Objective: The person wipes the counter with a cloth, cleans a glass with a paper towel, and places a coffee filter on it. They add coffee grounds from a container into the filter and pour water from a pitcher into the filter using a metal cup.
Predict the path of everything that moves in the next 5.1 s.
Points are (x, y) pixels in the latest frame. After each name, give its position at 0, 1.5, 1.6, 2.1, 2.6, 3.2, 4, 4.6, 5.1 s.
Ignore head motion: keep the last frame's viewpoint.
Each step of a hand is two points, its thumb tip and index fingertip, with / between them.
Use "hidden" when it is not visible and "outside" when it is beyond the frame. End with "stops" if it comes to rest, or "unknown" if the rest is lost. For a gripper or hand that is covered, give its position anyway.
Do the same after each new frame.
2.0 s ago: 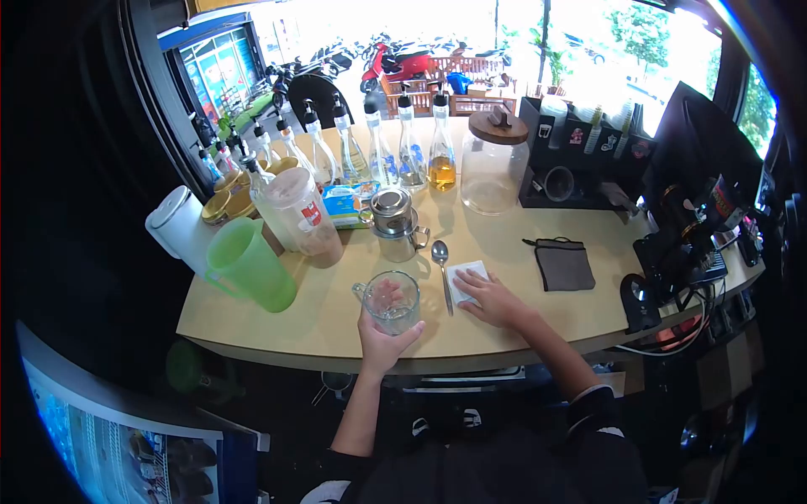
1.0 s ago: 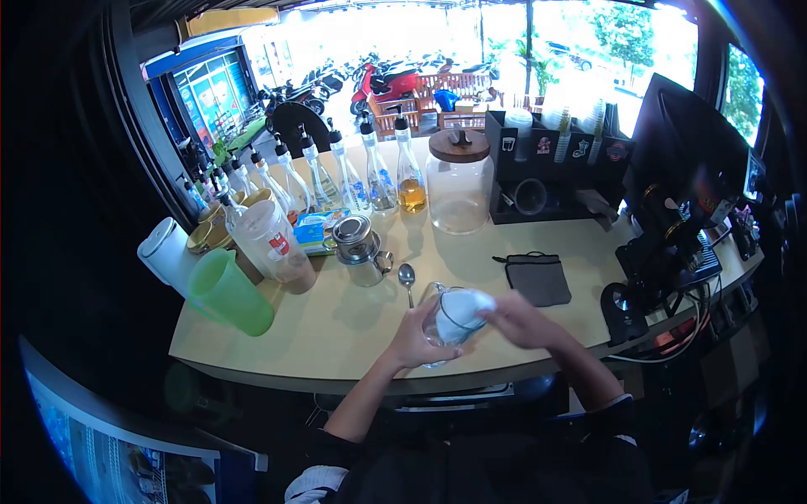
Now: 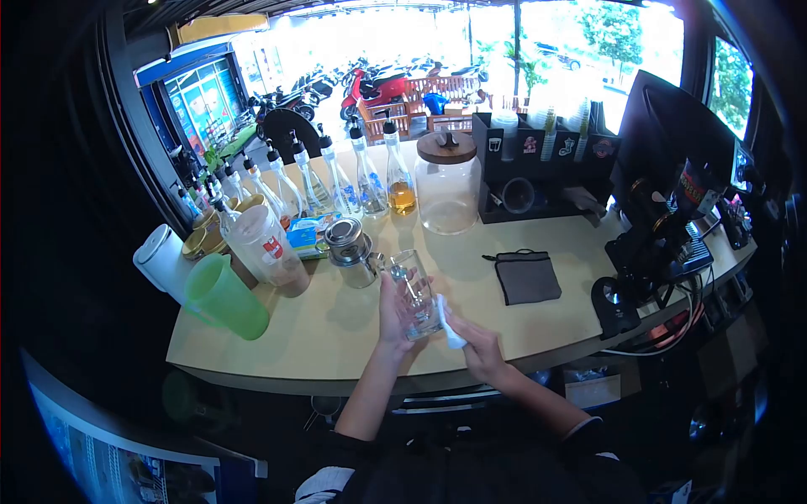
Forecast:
clear glass mug: (414, 296) (439, 344) (443, 348) (446, 334) (425, 291) (466, 317) (496, 318) (492, 318) (484, 308)
white paper towel: (449, 324) (463, 315) (460, 324) (461, 301) (449, 328) (493, 304) (500, 278) (509, 285) (502, 304)
left hand: (378, 275)/(416, 269) (440, 344)/(458, 319) (427, 326)/(465, 325) (433, 342)/(464, 313) (422, 284)/(420, 269) (478, 311)/(458, 280) (476, 309)/(503, 298) (482, 315)/(486, 292) (460, 303)/(474, 293)
right hand: (468, 332)/(448, 306) (466, 306)/(456, 312) (454, 308)/(451, 315) (455, 285)/(454, 302) (450, 323)/(444, 293) (486, 303)/(486, 272) (506, 260)/(501, 280) (508, 266)/(498, 279) (498, 321)/(489, 307)

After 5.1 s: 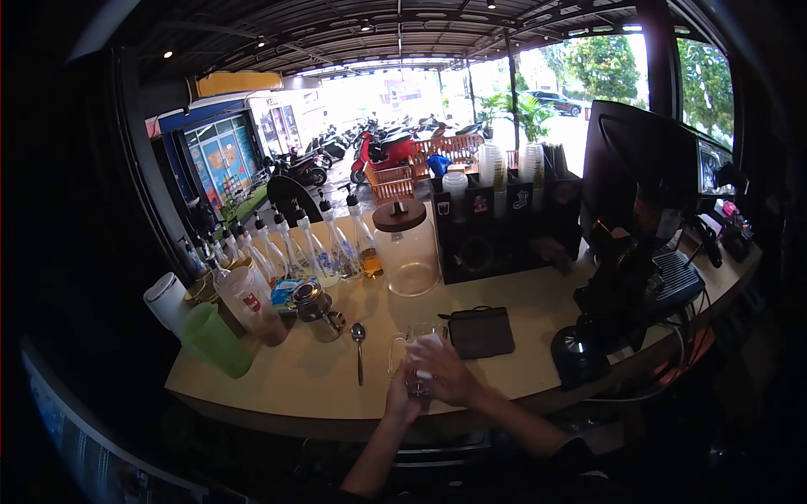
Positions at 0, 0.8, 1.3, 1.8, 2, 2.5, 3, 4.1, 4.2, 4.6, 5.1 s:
clear glass mug: (421, 362) (420, 355) (411, 343) (401, 333) (405, 338) (412, 337) stops
white paper towel: (426, 357) (435, 325) (437, 355) (445, 363) (453, 359) (458, 356) (454, 368) (493, 382) (486, 377) (486, 390) (486, 371)
left hand: (398, 356)/(415, 348) (396, 354)/(408, 338) (433, 356)/(388, 328) (413, 342)/(380, 319) (418, 347)/(384, 320) (418, 350)/(396, 318) (438, 372)/(413, 339) (494, 369)/(485, 373) (483, 362)/(477, 367) (485, 370)/(486, 369) (480, 345)/(478, 345)
right hand: (423, 373)/(411, 359) (432, 324)/(425, 310) (434, 354)/(424, 349) (455, 361)/(442, 360) (460, 361)/(452, 356) (459, 359)/(459, 352) (456, 370)/(455, 369) (509, 351)/(508, 358) (515, 347)/(513, 353) (497, 364)/(499, 357) (496, 375)/(497, 373)

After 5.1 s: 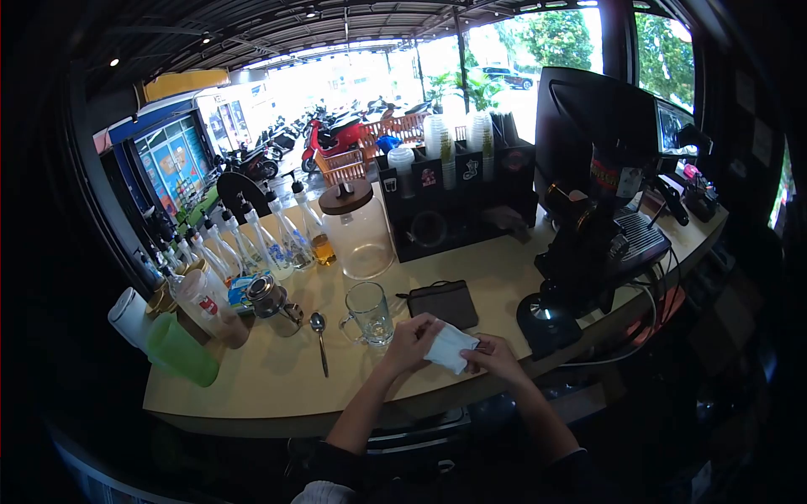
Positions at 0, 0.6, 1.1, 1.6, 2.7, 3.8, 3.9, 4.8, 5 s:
clear glass mug: (369, 314) (369, 314) (369, 314) (369, 314) (369, 314) (369, 314) (369, 314) (362, 326) (353, 331)
white paper towel: (451, 348) (484, 275) (495, 272) stops
metal drip coffee filter: (267, 297) (267, 297) (267, 297) (267, 297) (267, 297) (339, 281) (342, 282) (338, 257) (337, 268)
round metal filter lid: (261, 289) (261, 289) (261, 289) (261, 289) (261, 289) (334, 267) (336, 269) (328, 242) (324, 251)
stainless steel cup with handle: (284, 321) (284, 321) (284, 321) (284, 321) (284, 321) (317, 306) (318, 305) (281, 277) (281, 277)
folded dark gray cloth: (443, 305) (443, 305) (437, 300) (434, 283) (405, 279) stops
left hand: (441, 322)/(439, 322) (440, 331)/(435, 317) (435, 327)/(432, 314) (400, 332)/(371, 316) (273, 325)/(244, 313) (353, 296)/(331, 284) (357, 295)/(338, 281) (333, 333)/(333, 326) (323, 336)/(324, 329)
right hand: (462, 351)/(463, 349) (491, 290)/(485, 283) (448, 323)/(445, 308) (443, 300)/(443, 283) (352, 275)/(358, 271) (364, 267)/(370, 252) (347, 272)/(354, 247) (331, 262)/(328, 224) (330, 273)/(324, 232)

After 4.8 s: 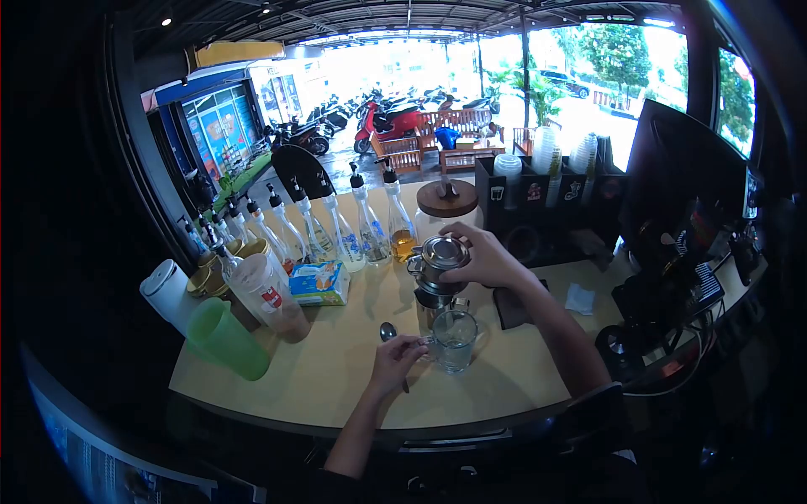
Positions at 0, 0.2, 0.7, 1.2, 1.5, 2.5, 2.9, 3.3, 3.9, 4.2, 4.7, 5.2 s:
clear glass mug: (454, 341) (443, 346) (440, 353) (438, 356) stops
metal drip coffee filter: (443, 267) (447, 281) (436, 322) stops
round metal filter lid: (444, 252) (448, 265) (435, 308) (434, 317) (433, 319) (499, 334) (498, 345) stops
stainless steel cup with handle: (435, 306) (435, 306) (435, 306) (435, 306) (435, 306) (435, 306) (435, 306) (435, 306) (435, 306) (435, 306) (430, 304) (520, 330)
left hand: (423, 347)/(423, 339) (411, 349)/(412, 341) stops
right hand: (446, 276)/(443, 231) (455, 293)/(447, 243) (445, 337)/(433, 288) (440, 344)/(438, 293) (434, 349)/(432, 293) (511, 304)/(491, 321) (490, 334)/(498, 326) (501, 314)/(512, 305) (517, 301)/(527, 280) (500, 294)/(508, 273) (466, 295)/(464, 306) (537, 303)/(538, 315)

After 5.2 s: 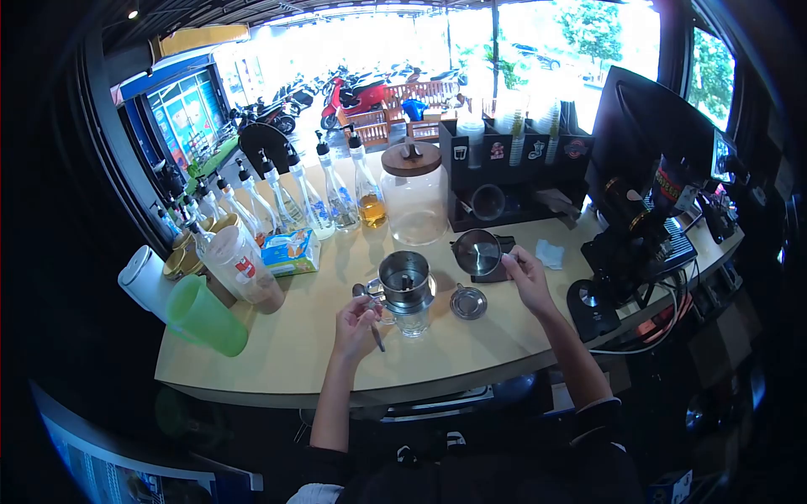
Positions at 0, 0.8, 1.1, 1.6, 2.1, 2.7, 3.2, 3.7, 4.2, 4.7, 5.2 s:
stainless steel cup with handle: (478, 256) (452, 321) (328, 371) (278, 364) (259, 357) (250, 359) (253, 367) (259, 374) (269, 375) (273, 375) (276, 376)
green plastic pitcher: (206, 315) (206, 315) (206, 315) (205, 314) (207, 325) (213, 339) stops
left hand: (372, 308)/(373, 295) (317, 345)/(312, 337) (237, 348)/(206, 346) (211, 306)/(174, 309) (212, 326)/(181, 315) (223, 354)/(188, 328) (230, 360)/(193, 330) (231, 365)/(194, 335) (235, 371)/(193, 332) unknown
right hand: (503, 253)/(505, 265) (489, 292)/(487, 304) (356, 341)/(366, 351) (302, 343)/(306, 352) (286, 337)/(289, 347) (276, 337)/(283, 349) (280, 345)/(290, 359) (286, 351)/(296, 364) (298, 355)/(302, 365) (300, 354)/(310, 366) (305, 356)/(310, 366)

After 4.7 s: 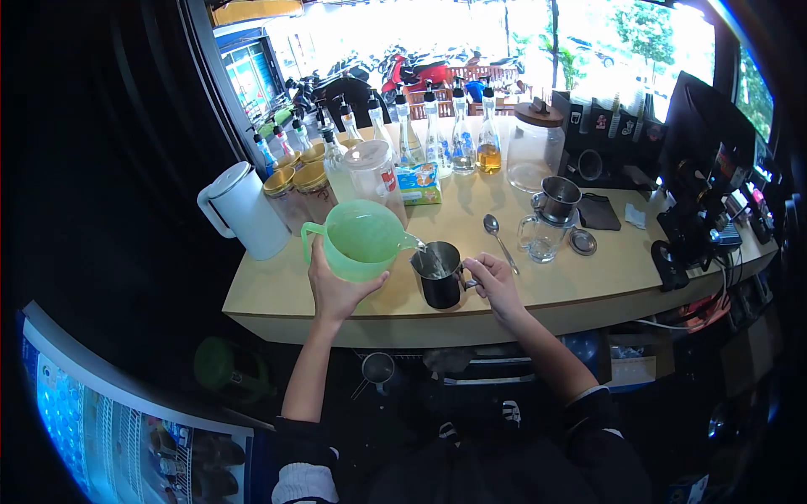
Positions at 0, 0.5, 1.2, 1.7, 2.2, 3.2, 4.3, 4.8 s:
stainless steel cup with handle: (439, 275) (440, 277) (443, 277) (446, 276) (447, 277) (437, 249) (573, 262) (625, 241)
right hand: (466, 257)/(472, 271) (468, 260)/(470, 272) (471, 261)/(473, 273) (474, 258)/(476, 272) (475, 258)/(477, 273) (470, 233)/(472, 248) (599, 256)/(598, 265) (645, 236)/(646, 246)

